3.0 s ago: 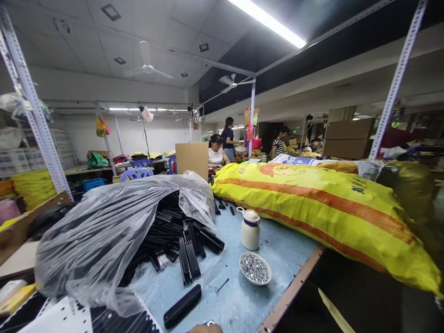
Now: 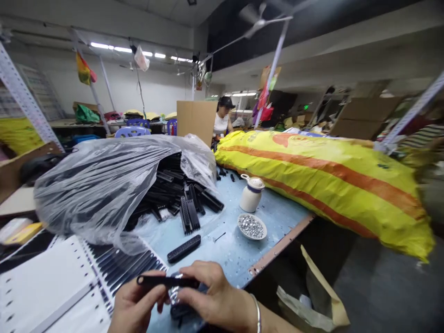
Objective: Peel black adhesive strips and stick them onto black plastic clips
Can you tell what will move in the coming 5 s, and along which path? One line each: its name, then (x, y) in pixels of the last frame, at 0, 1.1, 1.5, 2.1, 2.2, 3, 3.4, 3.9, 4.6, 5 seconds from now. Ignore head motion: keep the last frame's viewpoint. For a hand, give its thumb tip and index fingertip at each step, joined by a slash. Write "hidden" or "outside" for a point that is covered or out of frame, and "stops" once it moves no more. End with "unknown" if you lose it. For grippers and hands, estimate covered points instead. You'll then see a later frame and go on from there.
black adhesive strip: (169, 281) (188, 239) (188, 251) stops
right hand: (176, 294)/(174, 283) (195, 240)/(192, 239) (200, 247)/(196, 248) (196, 249)/(192, 249) (196, 249)/(191, 249) (195, 250)/(192, 252) (195, 251)/(193, 253) (195, 251)/(192, 252) stops

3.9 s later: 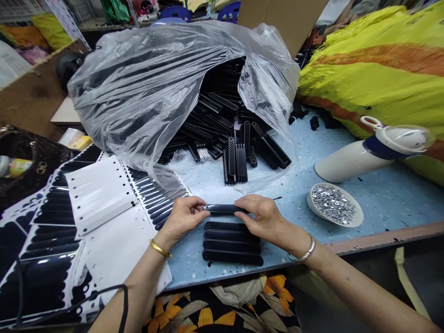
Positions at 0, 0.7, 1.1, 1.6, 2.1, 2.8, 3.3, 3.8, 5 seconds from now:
black adhesive strip: (225, 208) (227, 208) (227, 208) (227, 208) (227, 209) (230, 209) (229, 210) (239, 212) (237, 212)
black plastic clip: (225, 212) (226, 212) (226, 212) (227, 212) (227, 213) (230, 212) (228, 213) (238, 215) (237, 214)
thin black pin tool: (276, 199) (276, 199) (276, 199) (276, 199) (276, 199) (274, 198) (270, 200) (263, 200) (255, 213)
left hand: (210, 212)/(209, 207) (212, 202)/(209, 211) (212, 203)/(209, 211) (212, 203)/(209, 211) (212, 204)/(209, 211) (213, 204)/(208, 211) (211, 203)/(208, 205) (237, 213)/(242, 206) (243, 218)/(245, 216)
right hand: (237, 210)/(233, 210) (236, 210)/(232, 209) (237, 209)/(233, 207) (241, 211)/(232, 208) (243, 211)/(233, 207) (270, 203)/(263, 200) (281, 205)/(273, 202) (285, 206)/(275, 208) (263, 210)/(261, 216)

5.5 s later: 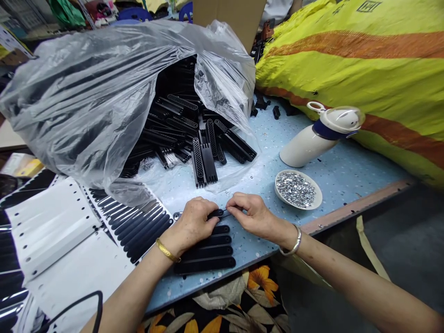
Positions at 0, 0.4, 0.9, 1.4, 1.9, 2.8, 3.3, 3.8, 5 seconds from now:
thin black pin tool: (226, 211) (228, 211) (227, 209) (227, 212) (237, 200) hidden hidden hidden hidden
left hand: (217, 219)/(218, 217) (215, 219)/(217, 218) (215, 218)/(217, 217) (215, 218)/(220, 211) (217, 217)/(222, 214) (210, 219)/(222, 207) (208, 219)/(220, 203) (208, 218)/(219, 205) (209, 219)/(219, 217)
right hand: (230, 206)/(228, 215) (226, 211)/(226, 217) (227, 210)/(226, 220) (225, 211)/(226, 219) (239, 203)/(234, 207) (221, 211)/(225, 217) (221, 210)/(226, 216) (223, 211)/(223, 218) (227, 213)/(230, 220)

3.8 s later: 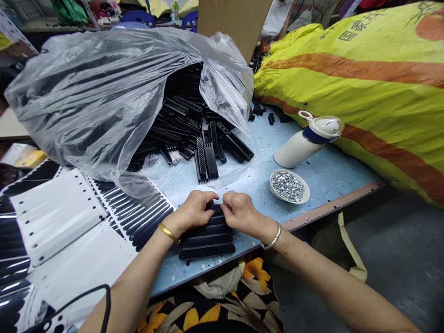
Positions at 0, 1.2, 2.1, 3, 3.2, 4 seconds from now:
black adhesive strip: (213, 208) (212, 208) (202, 206) (203, 219) (201, 220) (192, 210)
black plastic clip: (213, 210) (212, 210) (202, 208) (203, 222) (201, 222) (192, 212)
black plastic clip: (211, 221) (211, 221) (211, 221) (204, 228) (202, 228) (195, 219)
black plastic clip: (207, 230) (207, 230) (207, 230) (205, 236) (203, 236) (196, 227)
black plastic clip: (206, 240) (206, 240) (206, 240) (206, 244) (205, 244) (196, 234)
black plastic clip: (207, 251) (207, 251) (207, 251) (208, 255) (206, 255) (196, 242)
white backing sheet: (85, 270) (85, 270) (85, 270) (85, 270) (85, 270) (101, 307)
left hand: (210, 211)/(220, 199) (211, 212)/(220, 210) (177, 186)/(181, 183) (188, 244)/(182, 210) (171, 227)/(167, 205) (121, 307)/(125, 275)
right hand: (224, 204)/(224, 210) (227, 206)/(231, 213) (210, 200)/(214, 205) (236, 210)/(232, 211) (236, 248)/(235, 244) (203, 243)/(199, 209)

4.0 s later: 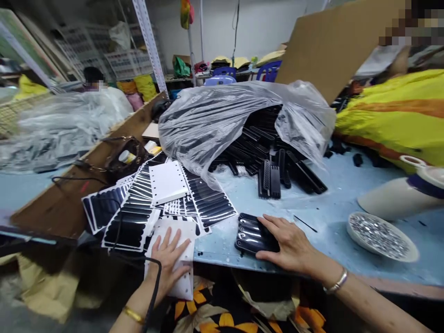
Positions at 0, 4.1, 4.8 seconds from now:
black adhesive strip: (254, 218) hidden (283, 228)
black plastic clip: (254, 220) hidden (283, 231)
black plastic clip: (255, 228) hidden (274, 230)
black plastic clip: (254, 234) (254, 230) (265, 240)
black plastic clip: (253, 248) (244, 239) (248, 240)
left hand: (181, 267)/(190, 245) (254, 237)/(251, 240) (258, 237)/(247, 233)

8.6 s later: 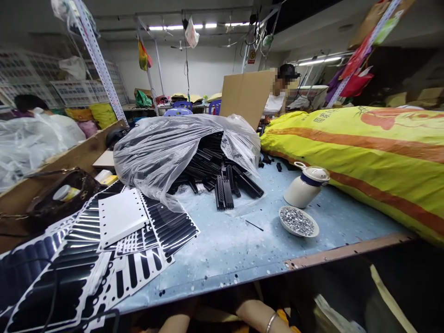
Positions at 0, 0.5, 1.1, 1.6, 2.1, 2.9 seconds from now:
black plastic clip: hidden hidden (219, 192) (217, 185) (224, 254) (222, 254)
black plastic clip: hidden hidden (228, 194) (228, 194) (228, 194) (212, 217)

